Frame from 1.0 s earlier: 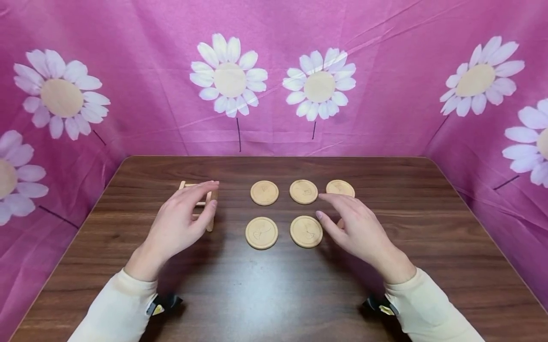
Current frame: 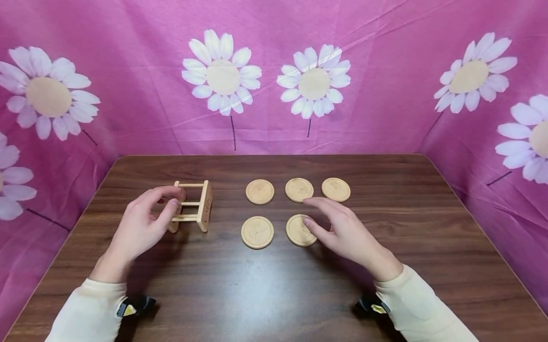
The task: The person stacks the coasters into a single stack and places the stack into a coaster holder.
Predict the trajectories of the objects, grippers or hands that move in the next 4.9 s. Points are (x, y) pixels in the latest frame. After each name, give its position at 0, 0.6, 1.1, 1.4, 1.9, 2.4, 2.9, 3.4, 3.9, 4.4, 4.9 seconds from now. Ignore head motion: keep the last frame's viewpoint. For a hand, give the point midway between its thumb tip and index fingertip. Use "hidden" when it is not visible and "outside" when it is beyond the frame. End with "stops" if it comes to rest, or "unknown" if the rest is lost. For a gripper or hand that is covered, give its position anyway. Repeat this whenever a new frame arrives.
round wooden coaster: (257, 232) (257, 232) (257, 232) (257, 232) (257, 232) (257, 232) (257, 231) (267, 231) (286, 227) (300, 226) (303, 228)
right hand: (309, 213) (301, 218) (285, 228) (278, 231) (270, 233) (267, 234) (265, 233) (276, 234) (296, 229) (309, 229) (313, 230)

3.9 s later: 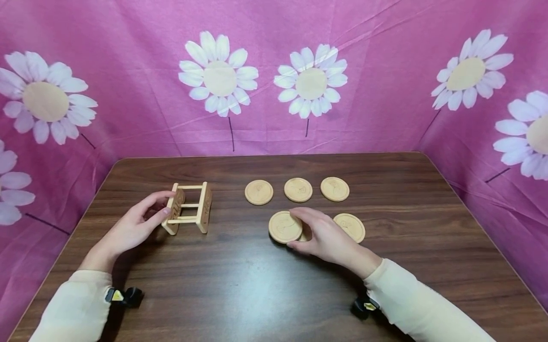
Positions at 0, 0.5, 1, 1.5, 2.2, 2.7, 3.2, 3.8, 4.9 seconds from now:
round wooden coaster: (285, 227) (299, 226) (302, 228) (302, 228) (301, 232) stops
right hand: (295, 229) (308, 229) (311, 230) (312, 231) (311, 217) (301, 206) (287, 202) (276, 196) (266, 190)

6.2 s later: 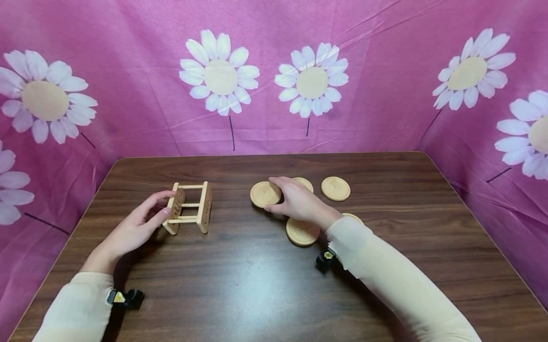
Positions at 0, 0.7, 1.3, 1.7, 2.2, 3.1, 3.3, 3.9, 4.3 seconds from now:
round wooden coaster: (265, 195) (279, 198) (294, 208) (299, 215) (302, 223) stops
right hand: (273, 194) (288, 199) (305, 209) (310, 217) (313, 224) unknown

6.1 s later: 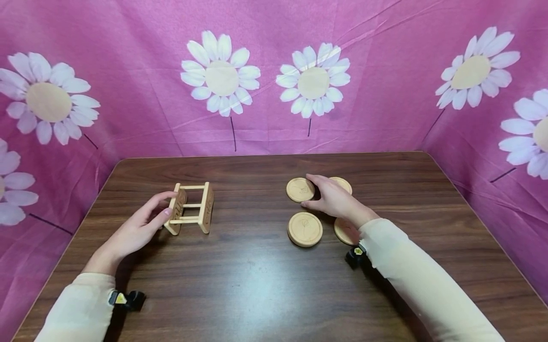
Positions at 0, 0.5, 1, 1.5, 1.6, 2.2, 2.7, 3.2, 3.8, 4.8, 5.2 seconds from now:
round wooden coaster: (300, 189) (300, 188) (302, 188) (306, 191) (307, 192) (309, 197) (309, 202) (308, 210) (308, 219) (306, 226) (306, 226)
right hand: (311, 189) (308, 188) (310, 188) (315, 191) (316, 192) (319, 197) (320, 204) (319, 211) (318, 220) (316, 228) (317, 228)

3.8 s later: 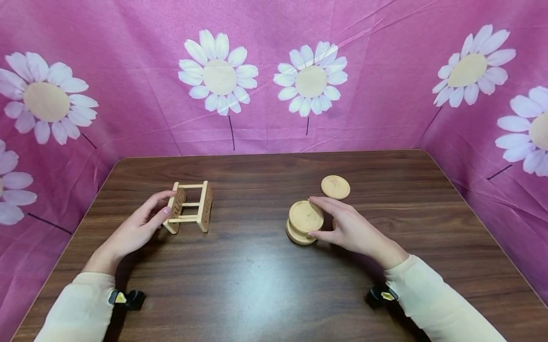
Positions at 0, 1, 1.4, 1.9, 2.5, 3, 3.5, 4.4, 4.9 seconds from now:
round wooden coaster: (345, 227) (345, 227) (345, 227) (345, 227) (345, 227) (345, 227) (345, 227) (355, 232) (356, 230)
right hand: (316, 218) (314, 226) (315, 225) (326, 224) (342, 223) (351, 225) (358, 227) stops

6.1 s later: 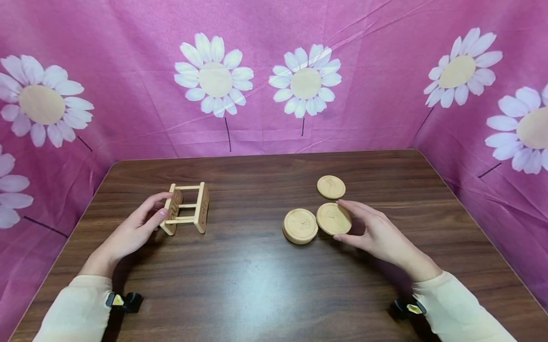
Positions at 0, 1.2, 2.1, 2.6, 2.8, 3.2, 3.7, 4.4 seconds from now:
round wooden coaster: (333, 219) (311, 221) (302, 223) stops
right hand: (344, 221) (321, 223) (312, 225) (311, 225) (314, 222) (328, 213) (337, 201) (342, 191)

